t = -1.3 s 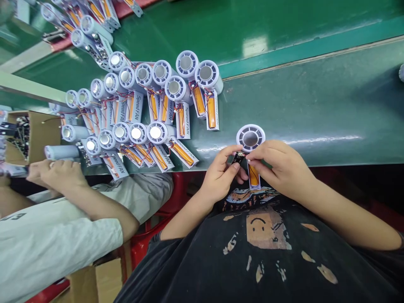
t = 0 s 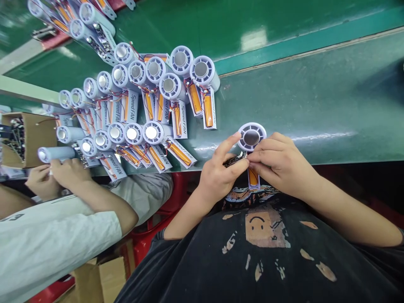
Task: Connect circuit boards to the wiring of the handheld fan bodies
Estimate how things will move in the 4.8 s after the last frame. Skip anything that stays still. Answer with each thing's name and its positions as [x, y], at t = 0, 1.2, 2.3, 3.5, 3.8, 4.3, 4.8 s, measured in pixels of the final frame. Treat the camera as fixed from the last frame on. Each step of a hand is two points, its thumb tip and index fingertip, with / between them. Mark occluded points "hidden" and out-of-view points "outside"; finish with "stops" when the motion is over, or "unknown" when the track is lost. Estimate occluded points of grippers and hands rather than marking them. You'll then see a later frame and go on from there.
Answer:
small black circuit board: [235, 159] hidden [242, 157] [244, 151] stops
left hand: [240, 165]/[251, 164] [243, 161]/[249, 158] [240, 157]/[245, 147] [248, 163]/[253, 161] [251, 162]/[251, 163] stops
right hand: [249, 161]/[245, 164] [251, 157]/[251, 163] [252, 151]/[256, 161] [258, 157]/[256, 161] [267, 152]/[263, 154] [282, 170]/[274, 159] [274, 175]/[260, 169]

